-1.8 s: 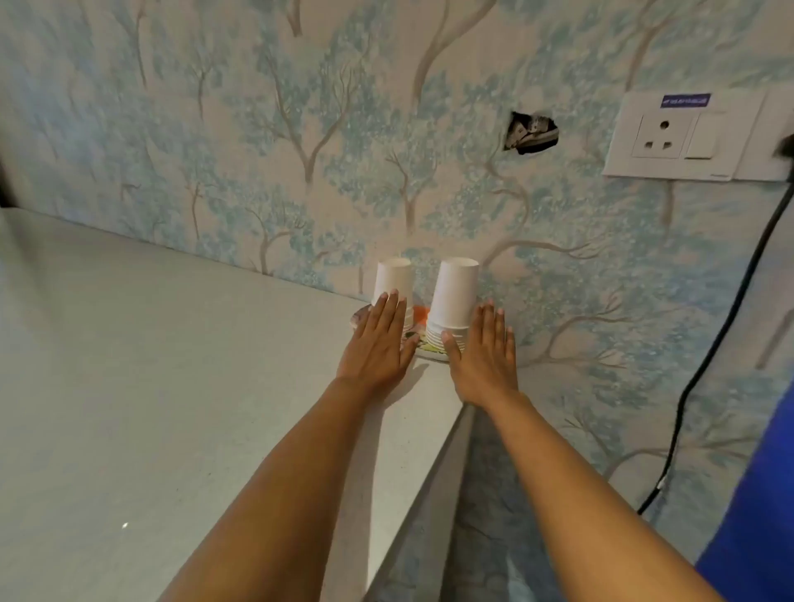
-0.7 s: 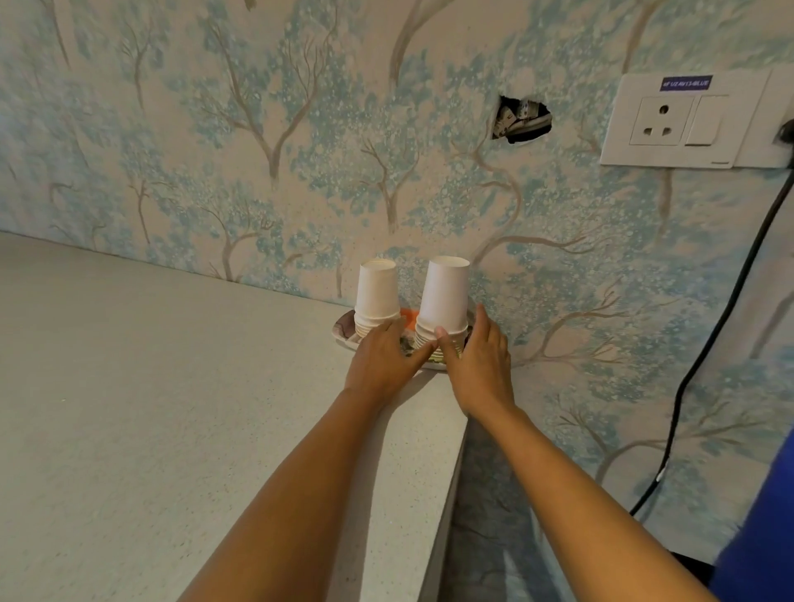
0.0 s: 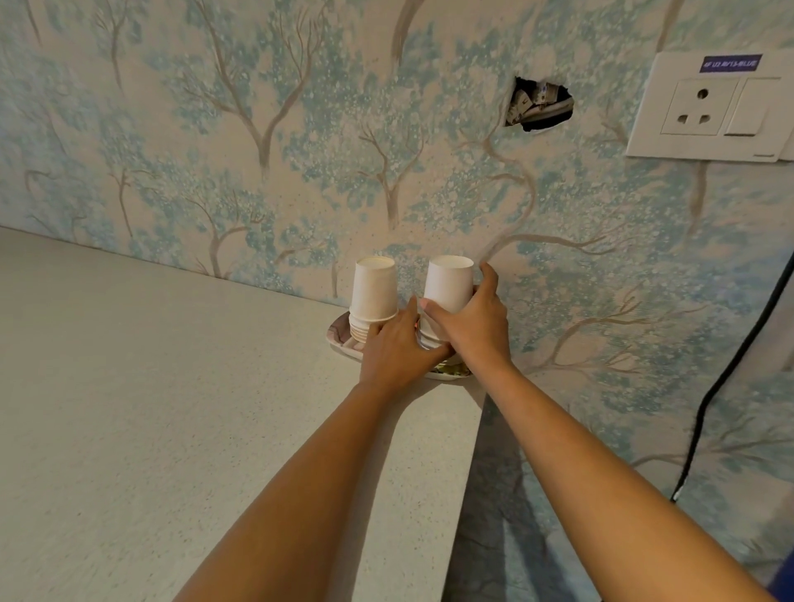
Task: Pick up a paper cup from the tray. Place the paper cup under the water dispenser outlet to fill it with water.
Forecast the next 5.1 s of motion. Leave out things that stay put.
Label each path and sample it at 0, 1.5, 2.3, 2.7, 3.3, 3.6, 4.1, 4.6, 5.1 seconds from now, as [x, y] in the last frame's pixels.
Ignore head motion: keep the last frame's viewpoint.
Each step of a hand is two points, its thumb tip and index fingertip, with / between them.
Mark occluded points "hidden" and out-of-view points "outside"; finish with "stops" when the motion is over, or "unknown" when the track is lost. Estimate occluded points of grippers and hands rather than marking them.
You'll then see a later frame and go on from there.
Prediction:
white paper cup: [447, 290] [442, 285] [452, 268] [501, 243] [554, 268] [558, 276] [561, 332] outside hidden
left hand: [457, 333]/[428, 299] [453, 339]/[428, 302] [456, 340]/[427, 303] [459, 336]/[427, 300] [463, 303]/[442, 283] [544, 272]/[507, 266] [627, 370]/[514, 298] outside unknown
right hand: [421, 297]/[484, 262] [419, 306]/[427, 246] [441, 231]/[476, 212] [536, 212]/[548, 218] [592, 268]/[579, 279] [588, 287]/[579, 294] [537, 417]/[561, 332] outside unknown

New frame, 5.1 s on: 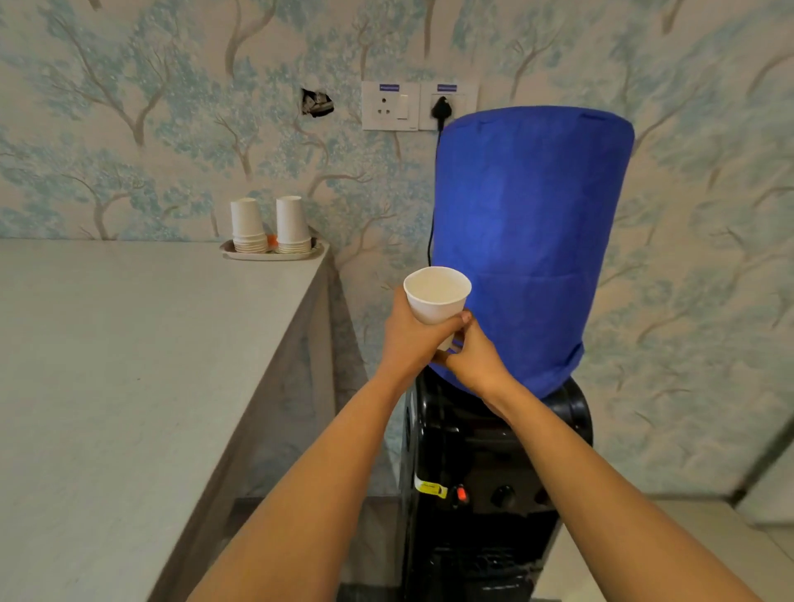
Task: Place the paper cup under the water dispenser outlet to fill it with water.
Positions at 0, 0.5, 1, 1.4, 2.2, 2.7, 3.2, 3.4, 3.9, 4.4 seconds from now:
white paper cup: [437, 304] [511, 418] [522, 515] [506, 555] [491, 533] [489, 524] stops
left hand: [468, 320]/[430, 286] [543, 437]/[500, 396] [549, 538]/[511, 494] [530, 579]/[495, 533] [514, 544]/[486, 516] [512, 535]/[486, 515] [515, 538]/[492, 515] [515, 529]/[493, 515] [516, 531]/[490, 515] [514, 537]/[488, 512]
right hand: [423, 349]/[443, 309] [507, 460]/[516, 422] [532, 551]/[532, 505] [540, 565]/[530, 534] [511, 543]/[512, 500] [512, 540]/[509, 496] [522, 535]/[508, 486] stops

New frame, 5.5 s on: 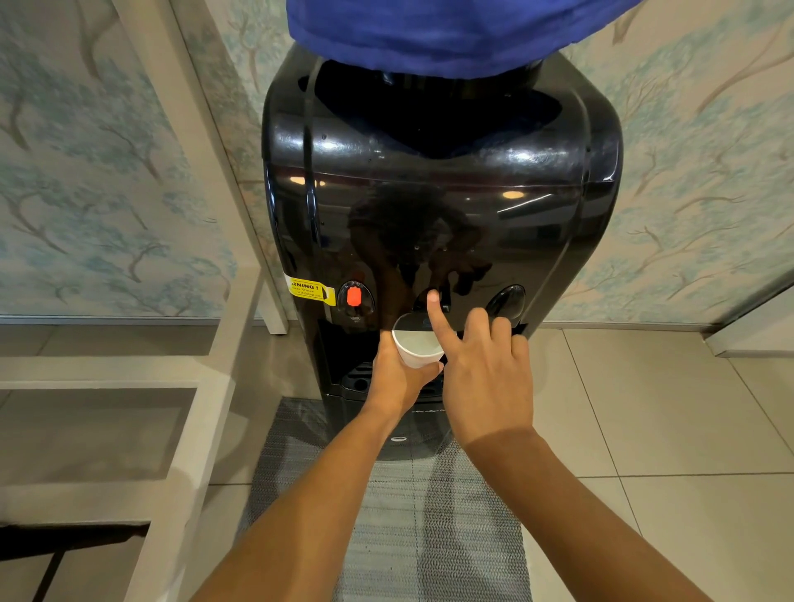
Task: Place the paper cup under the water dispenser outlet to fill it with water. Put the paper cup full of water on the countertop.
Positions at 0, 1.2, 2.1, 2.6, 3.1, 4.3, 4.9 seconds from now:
white paper cup: [419, 341] [400, 368] [89, 261] outside hidden hidden hidden
left hand: [447, 363]/[414, 332] [424, 402]/[393, 343] [121, 281]/[51, 210] unknown
right hand: [458, 355]/[442, 286] [421, 422]/[446, 375] [60, 317]/[131, 226] outside unknown

